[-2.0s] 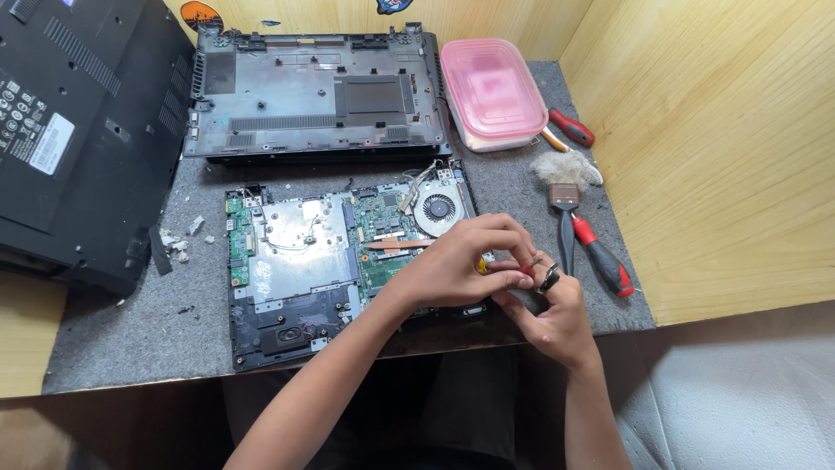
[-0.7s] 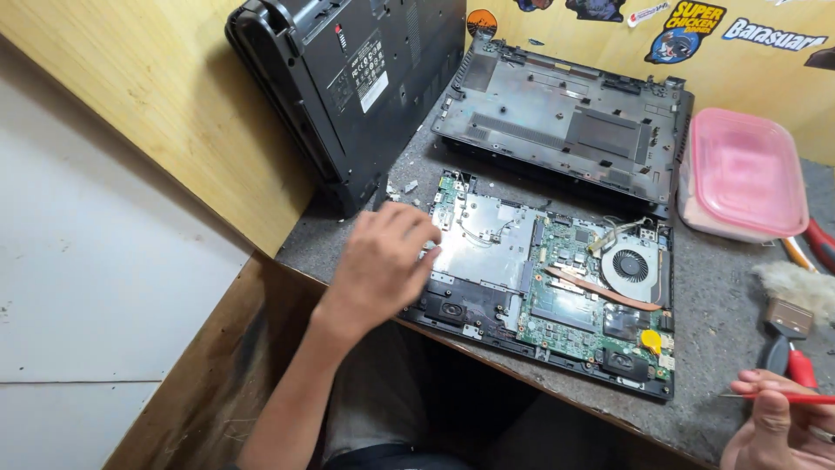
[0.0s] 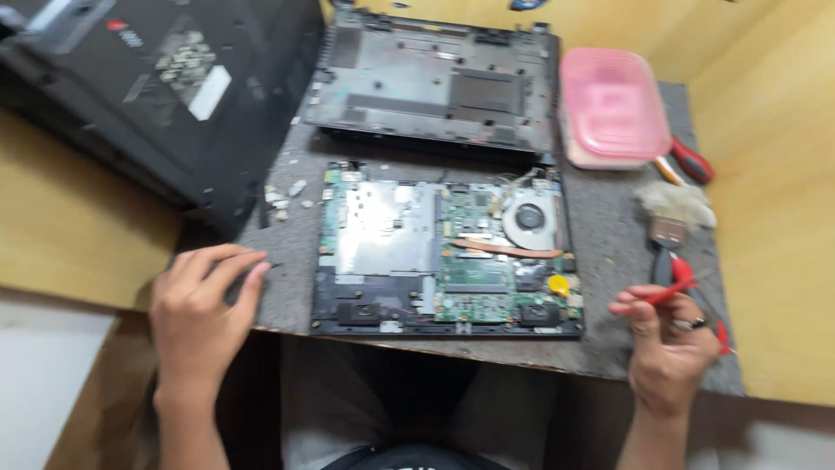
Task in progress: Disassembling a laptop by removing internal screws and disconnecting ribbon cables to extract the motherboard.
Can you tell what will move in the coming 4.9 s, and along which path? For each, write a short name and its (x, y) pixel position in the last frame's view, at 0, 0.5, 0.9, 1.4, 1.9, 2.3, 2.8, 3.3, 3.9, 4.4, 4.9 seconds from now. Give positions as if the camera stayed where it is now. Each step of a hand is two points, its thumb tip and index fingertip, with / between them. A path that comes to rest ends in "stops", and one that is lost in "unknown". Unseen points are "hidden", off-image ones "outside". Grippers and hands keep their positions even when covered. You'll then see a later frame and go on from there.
small red precision screwdriver: (663, 295) (630, 251) (608, 246) (593, 247) (604, 249) hidden hidden hidden (608, 232) (602, 229) (610, 232)
left hand: (261, 267)/(263, 259) (372, 277)/(368, 270) (362, 277)/(363, 277) (402, 265)/(403, 255) (615, 237)/(609, 232) (613, 237)/(607, 236) (616, 235)/(606, 237) (627, 236)/(630, 233) (610, 237)/(617, 236) (603, 232)/(622, 220) (604, 236)/(619, 227)
right hand: (636, 302)/(637, 296) (601, 256)/(613, 255) (584, 249)/(578, 248) (580, 255)/(579, 250) (594, 262)/(588, 267) (590, 257)/(596, 258) (592, 256)/(589, 259) (596, 261)/(591, 266) (584, 247)/(590, 254) (587, 246)/(586, 256) (588, 245)/(597, 250)

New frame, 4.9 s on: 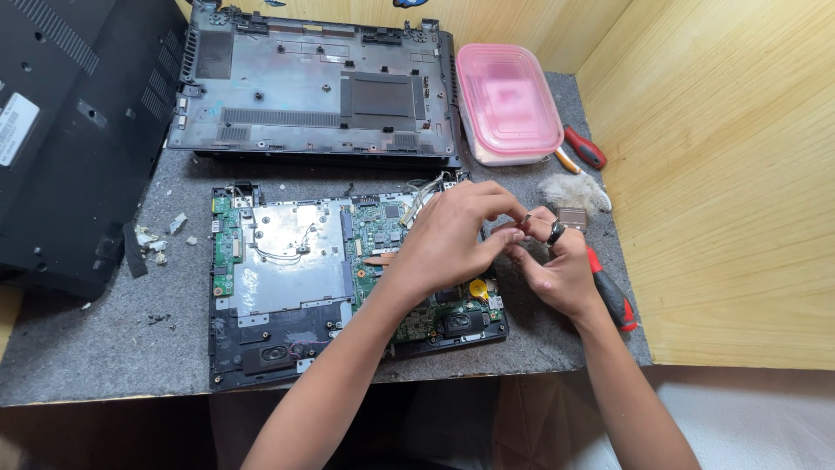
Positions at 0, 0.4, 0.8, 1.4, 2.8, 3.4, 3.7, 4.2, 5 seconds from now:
small red precision screwdriver: (519, 227) (560, 215) (572, 207) (528, 206) (474, 154) (468, 161) (449, 179) (434, 202) (444, 223)
left hand: (513, 233)/(525, 222) (496, 243)/(511, 241) (324, 250)/(322, 274) (133, 338)/(129, 337) (387, 201)/(367, 210) (387, 204)/(366, 211) (378, 194)/(363, 206) (355, 193)/(350, 207) (373, 230)/(347, 215)
right hand: (502, 241)/(511, 245) (540, 224)/(536, 212) (563, 213)/(557, 202) (516, 213)/(515, 204) (461, 157)/(465, 156) (455, 163)/(459, 163) (437, 186)/(438, 185) (426, 211)/(422, 208) (434, 234)/(429, 231)

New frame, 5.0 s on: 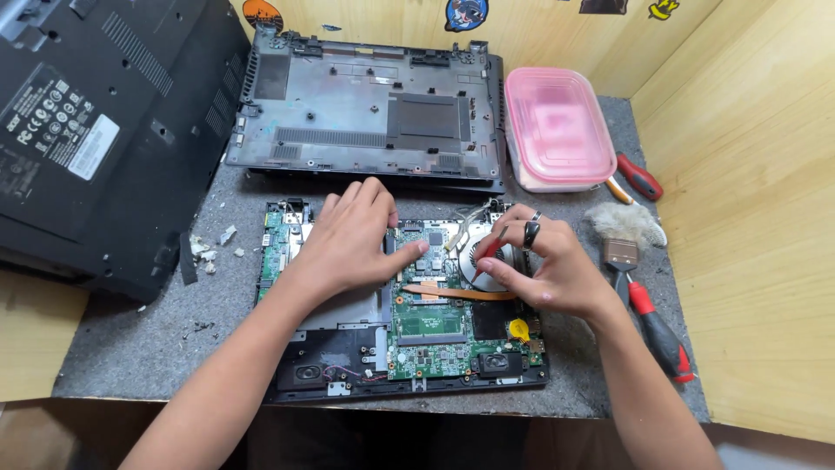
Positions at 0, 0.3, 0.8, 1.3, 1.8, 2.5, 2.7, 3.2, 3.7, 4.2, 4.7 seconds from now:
small red precision screwdriver: (491, 248) (504, 240) (531, 220) (573, 195) (586, 176) (512, 245) (503, 259) (496, 266) (488, 273) stops
copper heat pipe heatsink: (465, 294) (465, 294) (487, 269) (489, 327) (490, 262) (358, 123) (367, 121) (357, 123) stops
left hand: (416, 249)/(391, 232) (459, 299)/(453, 274) (471, 282)/(452, 268) (469, 318)/(461, 268) (445, 275)/(440, 264) (338, 117)/(334, 115) (347, 126)/(348, 124) (384, 182)/(391, 153) (430, 217)/(448, 197) (498, 258)/(499, 266) (497, 256)/(492, 259)
right hand: (480, 259)/(475, 255) (493, 248)/(488, 242) (514, 232)/(512, 226) (563, 196)/(555, 197) (578, 169)/(568, 177) (503, 248)/(501, 246) (488, 280)/(489, 280) (485, 280)/(482, 276) (482, 284)/(480, 285) (483, 278)/(494, 284) (479, 278)/(499, 285)

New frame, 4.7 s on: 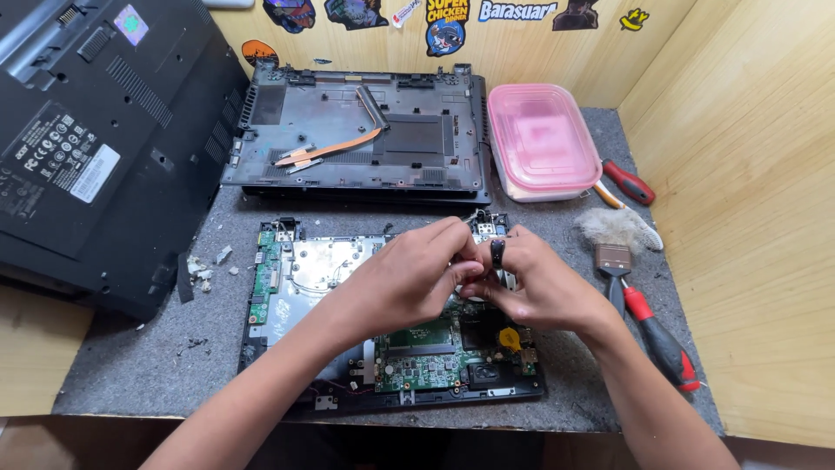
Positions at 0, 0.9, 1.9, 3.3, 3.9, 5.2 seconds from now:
left hand: (473, 263)/(468, 266) (464, 258)/(457, 258) (482, 272)/(473, 279) (476, 260)/(468, 272) (481, 262)/(475, 275) (499, 275)/(477, 266)
right hand: (460, 287)/(481, 293) (459, 287)/(484, 293) (485, 298)/(482, 290) (479, 288)/(491, 292) (483, 293)/(501, 302) (484, 304)/(490, 300)

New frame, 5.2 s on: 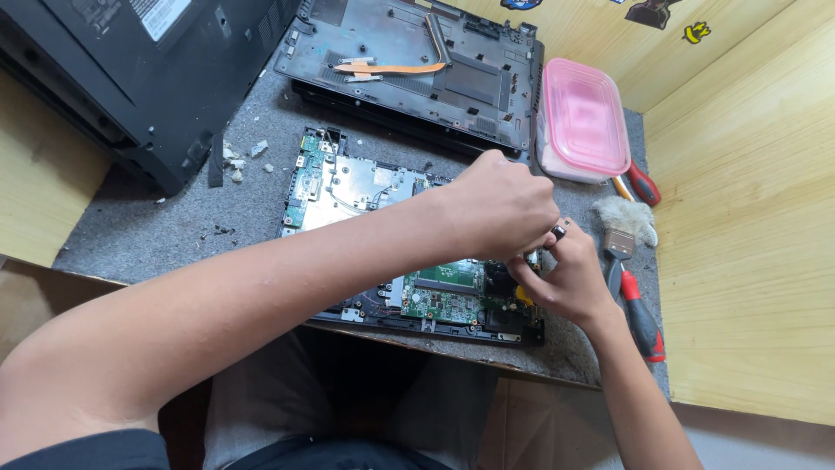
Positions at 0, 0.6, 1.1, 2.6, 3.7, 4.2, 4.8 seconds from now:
left hand: (544, 227)/(524, 216) (539, 224)/(528, 223) (570, 217)/(548, 212) (200, 238)/(206, 236) (193, 226)/(205, 218) (186, 223)/(206, 218) (188, 219)/(205, 214)
right hand: (514, 253)/(519, 251) (514, 250)/(522, 246) (524, 239)/(526, 237) (577, 196)/(571, 195) (568, 189)/(561, 211) (567, 190)/(558, 207) (559, 194)/(558, 218)

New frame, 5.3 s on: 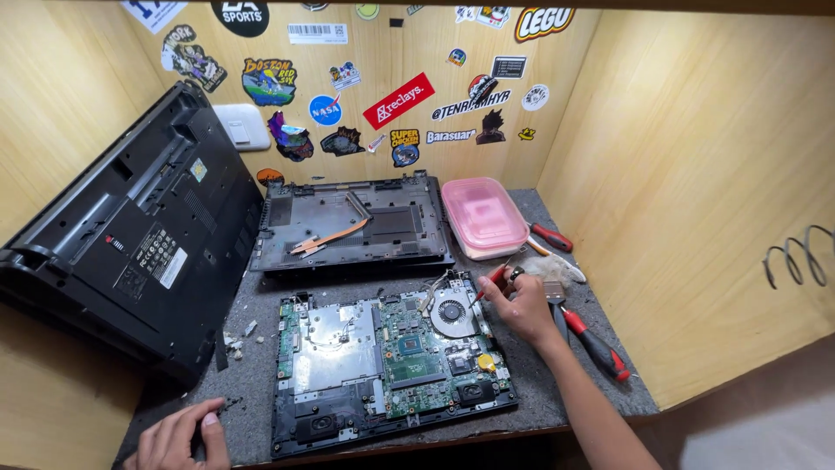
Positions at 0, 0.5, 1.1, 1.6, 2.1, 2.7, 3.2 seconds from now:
small red precision screwdriver: (492, 279) (492, 282) (489, 282) (440, 268) (450, 265) (464, 254) (433, 295)
left hand: (211, 416)/(224, 400) (293, 353)/(302, 347) (425, 292)/(428, 287) (393, 291)/(407, 286) (407, 297)/(404, 291) (405, 277)/(397, 303) (409, 277)/(394, 299)
right hand: (480, 281)/(490, 300) (479, 283)/(485, 299) (479, 280)/(472, 278) (430, 265)/(428, 270) (442, 260)/(440, 269) (457, 250)/(452, 260) (428, 299)/(421, 293)

